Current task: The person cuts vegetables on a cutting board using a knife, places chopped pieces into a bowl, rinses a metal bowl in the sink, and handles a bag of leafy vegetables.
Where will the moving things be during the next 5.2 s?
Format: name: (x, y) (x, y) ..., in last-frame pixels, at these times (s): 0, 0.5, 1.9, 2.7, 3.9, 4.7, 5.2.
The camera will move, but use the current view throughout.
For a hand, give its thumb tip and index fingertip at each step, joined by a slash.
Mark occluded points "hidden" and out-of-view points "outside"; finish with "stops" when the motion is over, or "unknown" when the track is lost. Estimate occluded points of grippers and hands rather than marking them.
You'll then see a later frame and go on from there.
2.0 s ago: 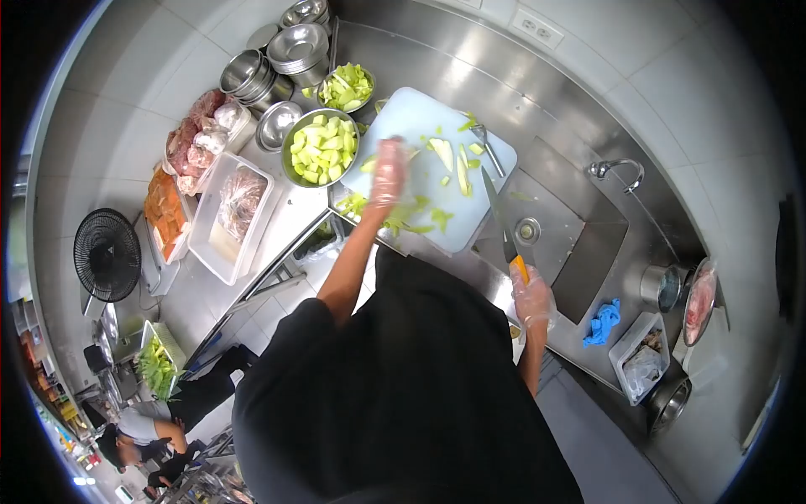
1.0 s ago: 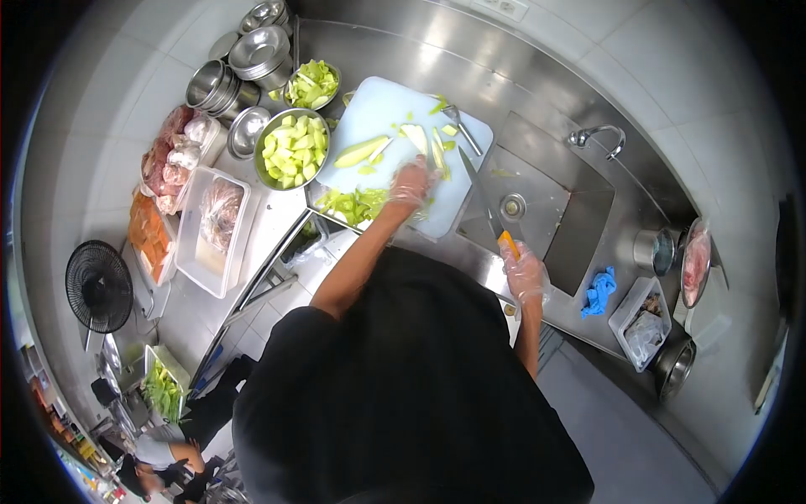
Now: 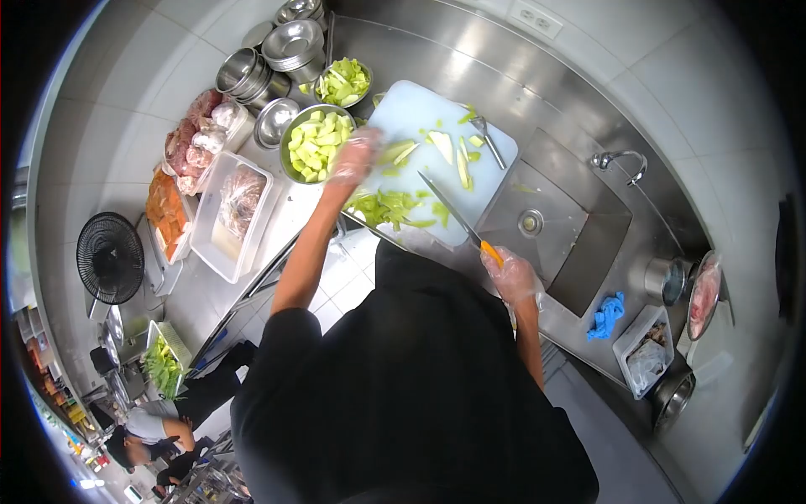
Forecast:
knife with orange handle: (462, 223) (461, 249) (445, 163) (435, 163) (456, 173) (436, 189) (443, 183)
long peeled green vegetable piece: (390, 154) (393, 141) (411, 116) (406, 116) (402, 173) (385, 168) (378, 166)
left hand: (381, 143)/(377, 133) (392, 137)/(392, 132) (407, 114)/(389, 113) (400, 115)/(385, 116) (378, 176)/(383, 189) (374, 178)/(367, 170) (379, 179)/(373, 178)
right hand: (487, 255)/(493, 252) (482, 255)/(489, 247) (463, 189)/(470, 194) (451, 190)/(461, 191) (478, 207)/(486, 210) (461, 227)/(469, 223) (465, 218)/(475, 219)

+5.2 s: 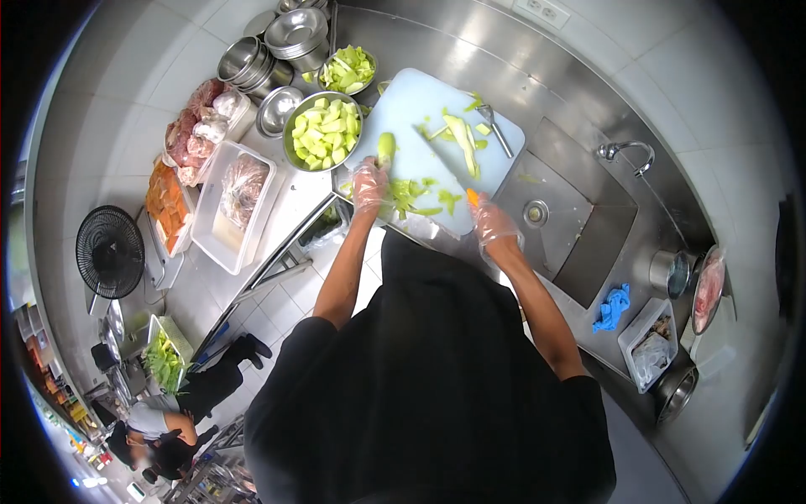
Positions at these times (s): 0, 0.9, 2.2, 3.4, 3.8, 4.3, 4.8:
knife with orange handle: (451, 170) (450, 176) (434, 190) (446, 198) (489, 196) (492, 191) (466, 177)
long peeled green vegetable piece: (385, 151) (403, 153) (400, 155) (398, 153) hidden hidden hidden
left hand: (385, 166)/(378, 165) (393, 169)/(384, 156) (391, 176)/(385, 168) (389, 166)/(380, 151) (419, 153)/(426, 139) (418, 150)/(427, 133) (321, 135)/(313, 116)
right hand: (473, 206)/(482, 207) (475, 220)/(486, 218) (460, 222)/(470, 221) (475, 230)/(490, 232) (508, 233)/(517, 238) (507, 232)/(519, 234) (489, 216)/(500, 218)

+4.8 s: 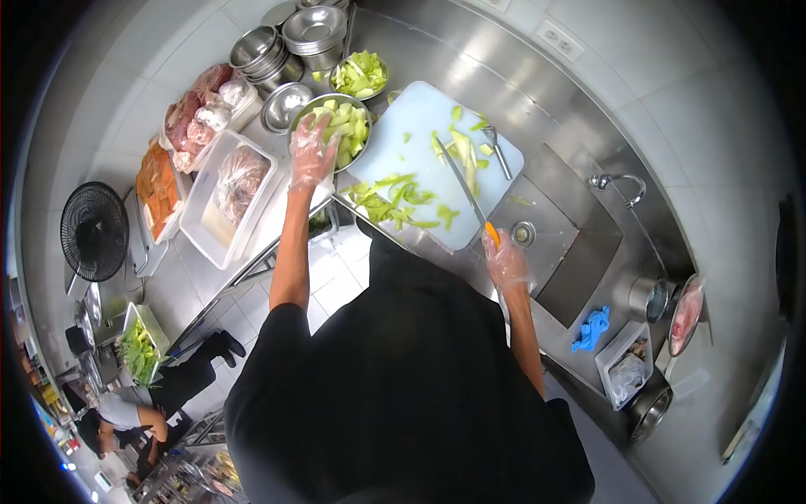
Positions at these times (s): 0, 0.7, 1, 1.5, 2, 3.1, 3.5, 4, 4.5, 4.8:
knife with orange handle: (470, 195) (501, 221) (527, 249) (524, 248) (476, 211) (500, 227) (504, 212) (497, 222) (535, 264) (499, 192)
left hand: (333, 137)/(327, 116) (479, 127)/(483, 115) (486, 142)/(489, 134) (451, 148)/(458, 141) (345, 146)/(337, 136) (458, 120)/(459, 108) (422, 115)/(423, 107) (383, 124)/(382, 114) (465, 124)/(462, 122) (433, 155)/(429, 155)
right hand: (489, 235)/(497, 237) (517, 265)/(525, 265) (535, 272)/(540, 277) (530, 262)/(538, 267) (496, 241)/(504, 236) (517, 268)/(527, 263) (517, 248)/(527, 244) (512, 254)/(522, 246) (536, 287)/(548, 281) (515, 229)/(525, 221)

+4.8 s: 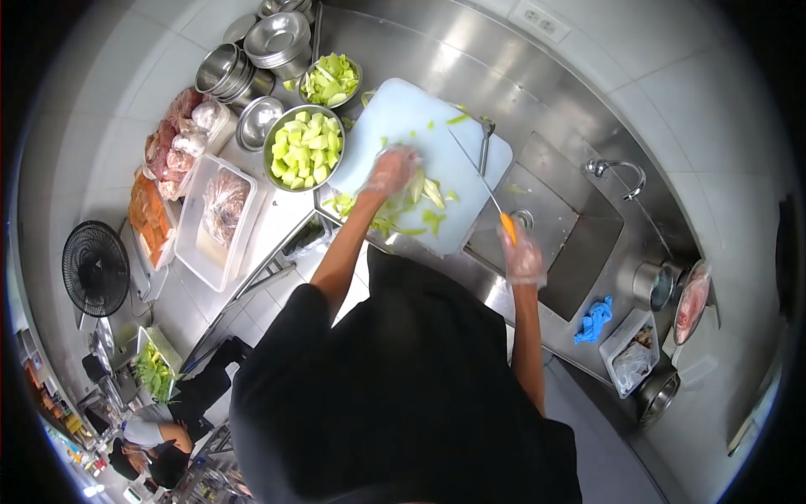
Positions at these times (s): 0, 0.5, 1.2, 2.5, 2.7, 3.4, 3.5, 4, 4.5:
knife with orange handle: (487, 189) (467, 203) (431, 139) (437, 146) stops
steel bowl for vegetable scraps: (330, 81) (330, 81) (330, 81) (330, 81) (330, 81) (328, 76) (326, 84) (309, 247) (321, 342)
pile of green vegetable peels: (384, 217) (384, 217) (384, 217) (384, 217) (384, 217) (384, 217) (384, 217) (384, 217) (362, 199)
left hand: (412, 159)/(409, 159) (386, 151)/(380, 138) (309, 96)/(305, 95) (273, 95)/(272, 96) (303, 85)/(299, 87) (295, 87)/(300, 87) (292, 96)/(298, 96) (297, 285)/(299, 275) (333, 375)/(334, 365)
right hand: (504, 232)/(515, 221) (490, 243)/(498, 225) (452, 189)/(448, 164) (393, 179)/(394, 167) (400, 178)/(403, 166) (382, 89)/(385, 72) (344, 76)/(341, 57) (412, 223)/(421, 192) (363, 216)/(332, 205)

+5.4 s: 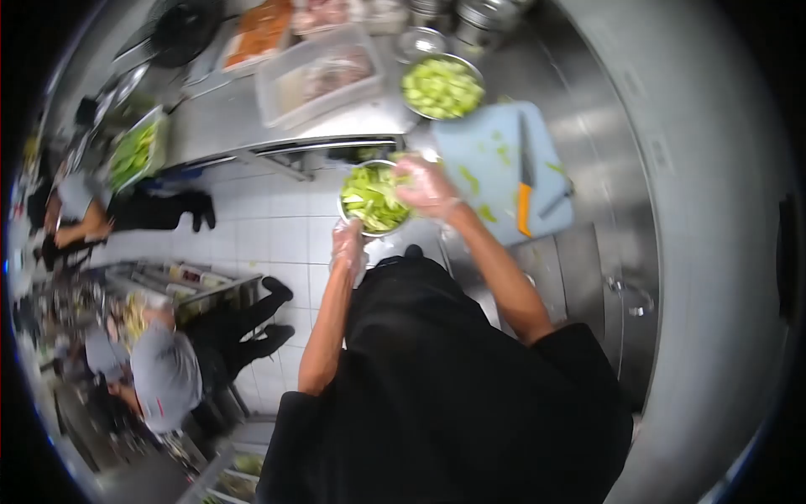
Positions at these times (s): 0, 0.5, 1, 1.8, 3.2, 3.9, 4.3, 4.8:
steel bowl for vegetable scraps: (377, 198) (377, 201) (337, 229) (374, 213) (359, 231) (362, 211) (354, 191) (359, 168)
left hand: (362, 222)/(365, 210) (358, 222)/(360, 214) (325, 257)/(325, 248) (359, 237)/(361, 228) (344, 256)/(345, 246) (343, 231)/(346, 223) (333, 206)/(338, 207) (325, 181)/(337, 183)
right hand: (400, 188)/(400, 173) (477, 202)/(491, 183) (430, 184)/(412, 164) (442, 224)/(437, 223) (440, 243)/(443, 235) (431, 213)/(429, 205) (370, 188)/(379, 178) (362, 162)/(363, 164)

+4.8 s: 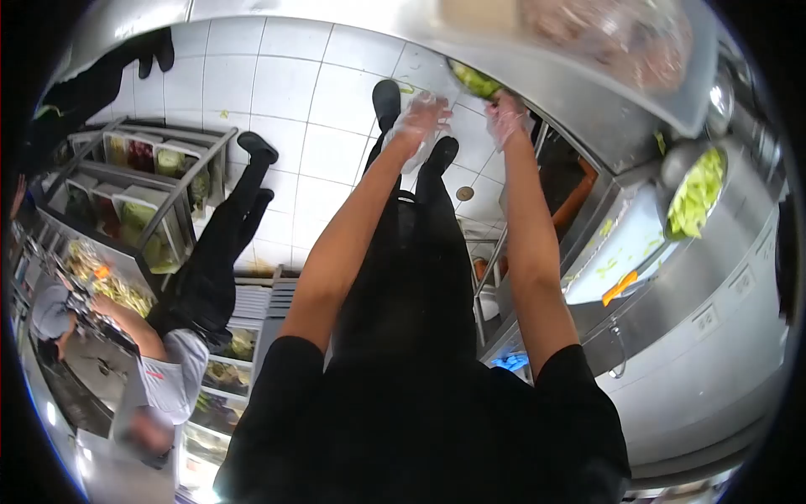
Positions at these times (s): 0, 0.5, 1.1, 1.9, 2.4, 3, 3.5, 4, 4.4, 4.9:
steel bowl for vegetable scraps: (479, 78) (505, 73) (495, 81) (544, 303) (541, 318) (501, 249) (379, 210) (392, 233) (444, 245) (464, 266)
left hand: (433, 96)/(446, 100) (332, 190)/(338, 190) (390, 161)/(393, 158) (517, 329)/(521, 311) (507, 336)/(514, 323) (462, 268)/(473, 249) (368, 247)/(377, 242) (379, 262)/(388, 253) (431, 272)/(431, 264) (446, 291)/(455, 285)
right hand: (498, 85)/(497, 87) (504, 57)/(515, 55) (499, 106)/(500, 108) (524, 314)/(525, 304) (505, 352)/(505, 336) (474, 297)/(474, 286) (494, 76)/(486, 82) (540, 134)/(530, 138) (567, 284)/(584, 269) (551, 297)/(554, 286)

